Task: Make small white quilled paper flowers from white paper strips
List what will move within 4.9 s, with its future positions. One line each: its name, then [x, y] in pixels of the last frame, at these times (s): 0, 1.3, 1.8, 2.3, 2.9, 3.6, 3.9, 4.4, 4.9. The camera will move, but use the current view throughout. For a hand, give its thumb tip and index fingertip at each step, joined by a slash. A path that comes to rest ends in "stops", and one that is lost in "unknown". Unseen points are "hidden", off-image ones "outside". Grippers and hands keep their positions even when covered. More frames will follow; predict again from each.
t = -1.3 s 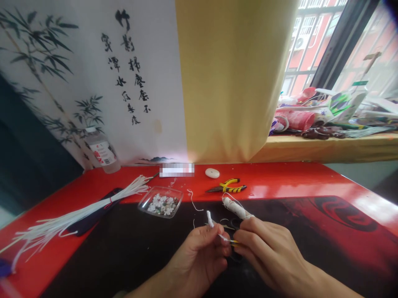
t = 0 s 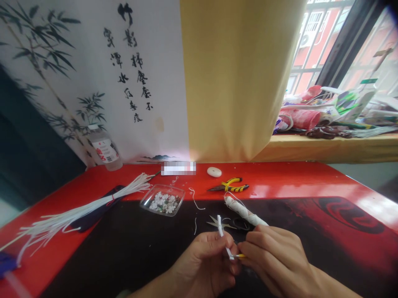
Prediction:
white quilled paper flower: [222, 233] [225, 232] [226, 237] [225, 232] [230, 232] [245, 249] [253, 258] [213, 215] [216, 221]
yellow tweezers: [242, 257] [238, 253] [239, 263] [239, 262] [236, 257] [249, 269] [256, 275] [231, 236] [232, 242]
left hand: [230, 237]/[232, 247] [230, 239]/[232, 261] [232, 248]/[232, 269] [234, 243]/[231, 264] [232, 249]/[223, 275] [245, 294]/outside [237, 264]/[229, 287] [221, 226]/[224, 243] [224, 229]/[226, 245]
right hand: [247, 257]/[240, 255] [242, 252]/[237, 251] [246, 261]/[238, 256] [247, 260]/[240, 258] [242, 258]/[247, 271] outside [239, 260]/[242, 274] [247, 243]/[232, 232] [242, 246]/[235, 238]

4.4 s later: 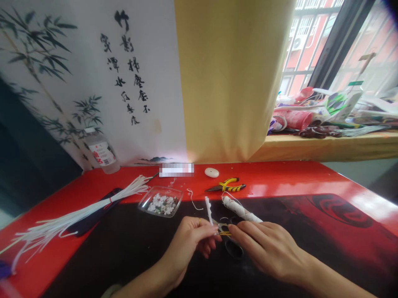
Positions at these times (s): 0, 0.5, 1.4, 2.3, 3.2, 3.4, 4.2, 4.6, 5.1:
white quilled paper flower: [210, 214] [213, 219] [217, 226] [217, 224] [231, 231] [231, 228] [224, 231] [222, 232] [224, 239]
yellow tweezers: [228, 233] [229, 239] [228, 247] [230, 245] [232, 241] [233, 237] [241, 248] [242, 250] [233, 249]
left hand: [218, 224]/[221, 241] [221, 227]/[224, 243] [222, 236]/[224, 253] [221, 232]/[225, 253] [231, 240]/[235, 249] [227, 236]/[233, 244] [225, 233]/[230, 234] [224, 234]/[225, 243] [224, 240]/[222, 241]
right hand: [243, 240]/[229, 230] [239, 243]/[232, 236] [239, 249]/[233, 246] [237, 248]/[230, 247] [235, 238]/[236, 259] [232, 239]/[231, 238] [240, 253]/[241, 256] [241, 254]/[240, 250] [235, 249]/[240, 269]

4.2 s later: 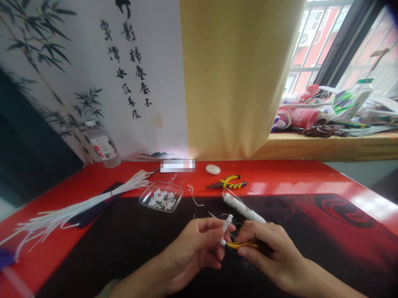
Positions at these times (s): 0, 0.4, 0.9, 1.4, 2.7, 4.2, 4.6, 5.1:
white quilled paper flower: [226, 228] [224, 229] [225, 235] [224, 233] [240, 257] [225, 231] [227, 237] [226, 232]
yellow tweezers: [242, 245] [243, 247] [234, 246] [237, 240] [254, 268] [240, 222] [241, 228] [239, 220]
left hand: [226, 229]/[231, 231] [225, 231]/[226, 239] [225, 236]/[223, 238] [225, 234]/[227, 234] [249, 279]/[253, 268] [235, 245]/[234, 222] [241, 251]/[243, 228] [236, 247]/[227, 222]
right hand: [241, 250]/[242, 253] [241, 250]/[241, 247] [236, 246]/[241, 266] [238, 237]/[235, 243] [246, 259]/[264, 287] [232, 239]/[226, 237] [231, 239]/[230, 247] [234, 236]/[232, 243]

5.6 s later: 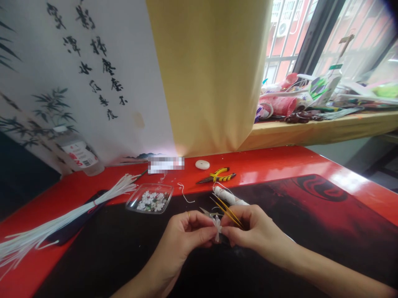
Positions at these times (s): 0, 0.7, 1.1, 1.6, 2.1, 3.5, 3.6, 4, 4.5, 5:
white quilled paper flower: [218, 228] [215, 225] [210, 219] [215, 225] [211, 225] [215, 226] [216, 227] [220, 235] [229, 256] [214, 223]
yellow tweezers: [229, 213] [226, 210] [234, 214] [235, 213] [233, 205] [228, 223] [228, 224] [230, 232] [240, 253] [237, 217]
left hand: [221, 229]/[216, 229] [216, 225]/[217, 216] [213, 223]/[210, 220] [217, 224]/[217, 221] [218, 226]/[213, 223] [216, 227]/[212, 225] [216, 227]/[212, 225] [221, 236]/[216, 233] [232, 263]/[224, 251] [218, 227]/[210, 223]
right hand: [224, 233]/[222, 236] [220, 223]/[220, 230] [216, 230]/[218, 228] [218, 224]/[222, 228] [232, 208]/[223, 219] [234, 226]/[228, 225] [233, 226]/[227, 225] [234, 231]/[234, 238] [239, 250]/[239, 264] [234, 222]/[229, 221]

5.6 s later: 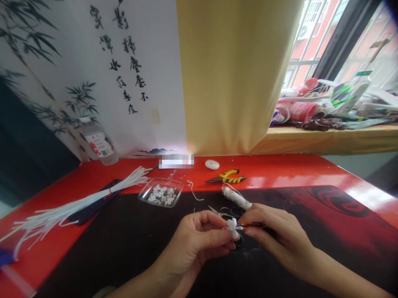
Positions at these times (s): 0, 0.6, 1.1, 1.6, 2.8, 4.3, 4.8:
white quilled paper flower: [233, 228] [234, 230] [237, 236] [242, 245] [226, 224] [234, 234] [237, 239]
yellow tweezers: [251, 225] [246, 228] [246, 229] [250, 234] [248, 219] [247, 224] [247, 225]
left hand: [238, 231]/[227, 228] [238, 232]/[228, 229] [245, 248]/[233, 246] [249, 254]/[241, 255] [233, 231]/[226, 220] [239, 236]/[237, 229] [244, 242]/[238, 234]
right hand: [248, 229]/[245, 230] [247, 230]/[243, 232] [250, 231]/[246, 227] [254, 235]/[249, 233] [236, 226]/[235, 228] [242, 226]/[239, 231] [245, 228]/[239, 225]

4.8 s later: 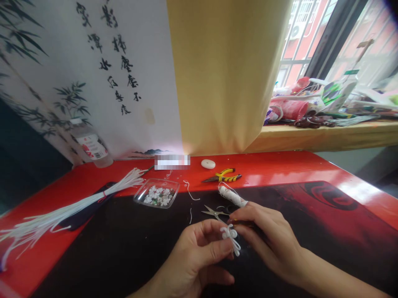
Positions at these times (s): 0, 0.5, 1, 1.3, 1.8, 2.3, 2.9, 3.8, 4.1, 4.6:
white quilled paper flower: [231, 238] [220, 222] [217, 221] [216, 220] [216, 218] [215, 212] [219, 223] [225, 238] [224, 238] [222, 231]
yellow tweezers: [241, 223] [241, 224] [239, 222] [237, 211] [238, 207] [232, 218] [236, 231] [235, 245] [235, 243] [234, 241]
left hand: [238, 240]/[232, 232] [226, 223]/[218, 219] [224, 222]/[219, 220] [220, 220]/[217, 213] [217, 216]/[214, 212] [213, 213]/[210, 207] [217, 219]/[217, 214] [228, 227]/[227, 227] [227, 228]/[226, 228] [223, 222]/[223, 225]
right hand: [240, 226]/[234, 223] [227, 232]/[228, 235] [231, 222]/[230, 228] [236, 214]/[233, 218] [239, 209]/[235, 222] [234, 222]/[226, 224] [233, 233]/[227, 243] [237, 245]/[230, 260] [235, 246]/[229, 258] [234, 241]/[229, 253]

